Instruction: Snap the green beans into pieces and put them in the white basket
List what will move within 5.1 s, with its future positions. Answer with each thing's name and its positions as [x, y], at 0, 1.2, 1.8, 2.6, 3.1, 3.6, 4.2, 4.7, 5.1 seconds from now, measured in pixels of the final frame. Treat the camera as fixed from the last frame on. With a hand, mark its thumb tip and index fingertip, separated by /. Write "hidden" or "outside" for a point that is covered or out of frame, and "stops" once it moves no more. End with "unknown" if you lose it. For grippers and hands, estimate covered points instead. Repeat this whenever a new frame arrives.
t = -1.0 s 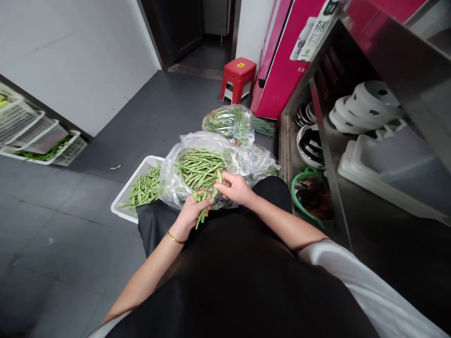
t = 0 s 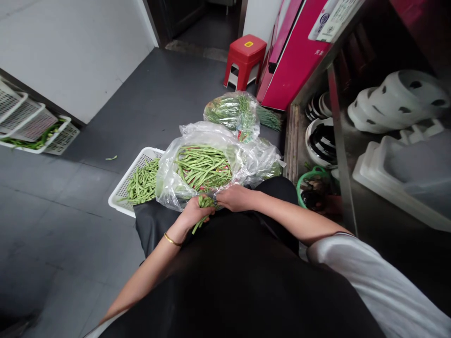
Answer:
handful of snapped green beans: [204, 207] [199, 215] [193, 207] [191, 210] [189, 210] [197, 207] [126, 189] hidden hidden
green bean: hidden hidden hidden [202, 191] [217, 196] [206, 196] hidden hidden hidden
left hand: [218, 208]/[212, 206] [210, 214]/[208, 208] [203, 201]/[201, 198] [206, 209]/[199, 198] [205, 209]/[201, 197] [206, 203]/[202, 195] [134, 180]/[131, 176] unknown
right hand: [219, 204]/[223, 204] [207, 210]/[213, 216] [211, 181]/[211, 179] [214, 206]/[215, 205] [217, 208]/[222, 209] [210, 195]/[213, 197] [210, 199]/[219, 205] [221, 211]/[224, 216] [212, 174]/[211, 173]

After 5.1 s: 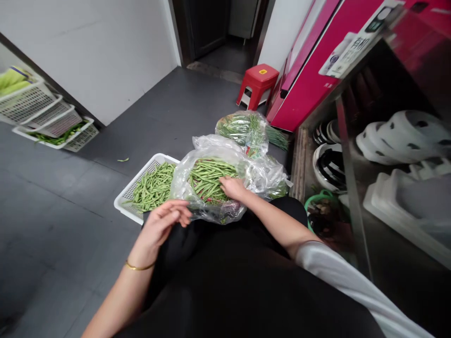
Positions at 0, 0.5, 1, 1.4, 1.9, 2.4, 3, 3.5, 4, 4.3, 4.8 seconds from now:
green bean: hidden [213, 212] [216, 205] [229, 204] [232, 206] [222, 219] hidden hidden hidden hidden hidden
handful of snapped green beans: hidden hidden hidden hidden hidden hidden [205, 217] [208, 210] [206, 209] [222, 215] [216, 225]
green bean: hidden hidden hidden hidden hidden hidden hidden [206, 179] [212, 198] [232, 200] [231, 208]
left hand: [181, 210]/[187, 202] [215, 205]/[214, 209] [223, 207]/[220, 206] [228, 219]/[231, 218] [217, 206]/[217, 211] [226, 220]/[223, 227] [212, 213]/[216, 211] [222, 206]/[219, 202] [215, 198]/[211, 202] [233, 208]/[230, 209] [230, 220]/[235, 223]
right hand: [223, 187]/[222, 185] [221, 204]/[219, 204] [225, 231]/[228, 233] [236, 199]/[228, 199] [228, 211]/[227, 211] [229, 216]/[233, 220] [224, 208]/[225, 205] [215, 188]/[216, 188] [239, 207]/[242, 213] [235, 242]/[240, 246] [245, 183]/[243, 188]

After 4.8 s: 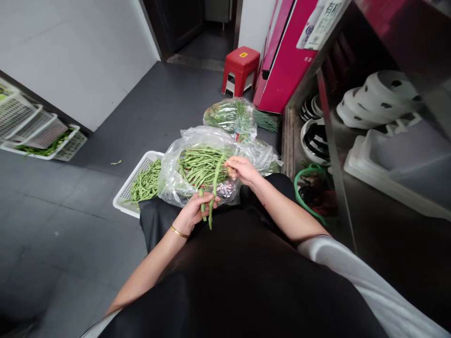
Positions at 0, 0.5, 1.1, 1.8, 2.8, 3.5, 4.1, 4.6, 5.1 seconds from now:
handful of snapped green beans: [202, 203] [191, 184] [193, 184] [200, 197] hidden [205, 204] [201, 206] [201, 204] [193, 201]
green bean: [215, 186] [204, 176] [201, 181] [211, 191] hidden hidden hidden hidden hidden
green bean: hidden hidden hidden hidden [228, 210] [217, 191] [206, 187] hidden hidden
left hand: [214, 196]/[220, 199] [200, 175]/[203, 176] [202, 176]/[201, 178] [210, 184]/[210, 183] unknown
right hand: [225, 161]/[225, 166] [209, 170]/[209, 173] [200, 176]/[204, 180] [220, 194]/[222, 200] [209, 202]/[210, 201] [221, 172]/[223, 179] [206, 191]/[210, 185] [214, 165]/[216, 168] [216, 179]/[220, 180]

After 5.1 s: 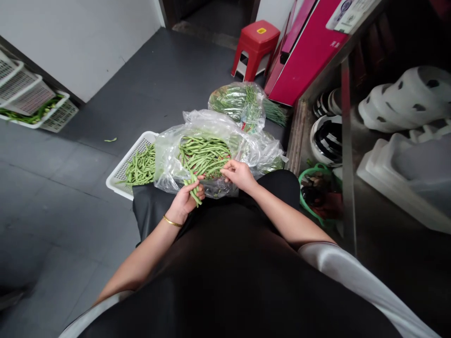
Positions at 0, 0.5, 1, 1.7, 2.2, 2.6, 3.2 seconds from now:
handful of snapped green beans: [193, 191] [185, 182] [183, 169] [188, 218] [192, 213] [187, 206] [166, 190]
green bean: [208, 175] [197, 159] [191, 140] [210, 197] [209, 193] [207, 193] [183, 187]
left hand: [201, 183]/[203, 179] [200, 178]/[202, 174] [202, 171]/[202, 167] [208, 224]/[209, 215] [206, 210]/[208, 212] [201, 207]/[198, 209] [179, 177]/[180, 184]
right hand: [221, 170]/[224, 172] [210, 189]/[215, 193] [223, 149]/[221, 153] [204, 196]/[213, 194] [207, 196]/[211, 192] [216, 182]/[228, 189] [184, 194]/[183, 189]

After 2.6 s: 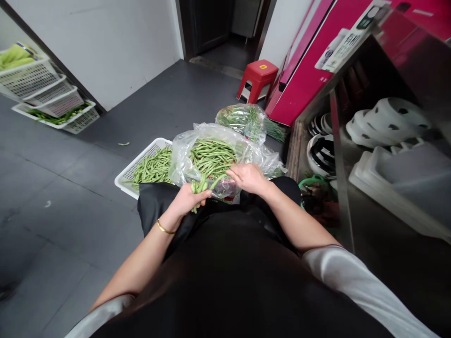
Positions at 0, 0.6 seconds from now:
handful of snapped green beans: [199, 192] [185, 172]
green bean: [217, 180] [199, 171]
left hand: [211, 192]/[208, 196] [196, 162]/[196, 169]
right hand: [227, 170]/[235, 178] [200, 176]/[198, 173]

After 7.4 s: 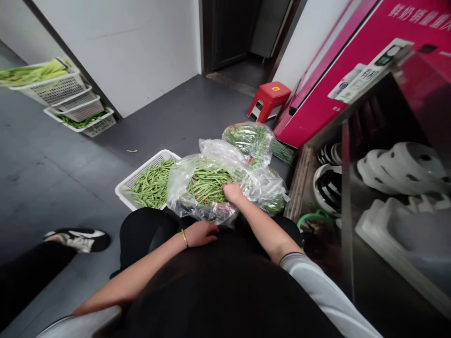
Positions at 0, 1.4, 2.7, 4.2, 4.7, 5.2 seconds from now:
green bean: hidden [216, 200] [206, 223] [196, 219] [196, 222] [201, 228]
green bean: hidden hidden hidden [201, 209] [205, 221] [218, 213]
left hand: [219, 239]/[220, 236] [220, 211]/[219, 209] [216, 228]/[210, 229] [212, 223]/[209, 221] [205, 217]/[202, 215] [214, 217]/[211, 221]
right hand: [226, 188]/[225, 189] [223, 238]/[225, 236] [213, 216]/[217, 228] [218, 228]/[217, 229] [228, 211]/[221, 219] [226, 206]/[224, 208]

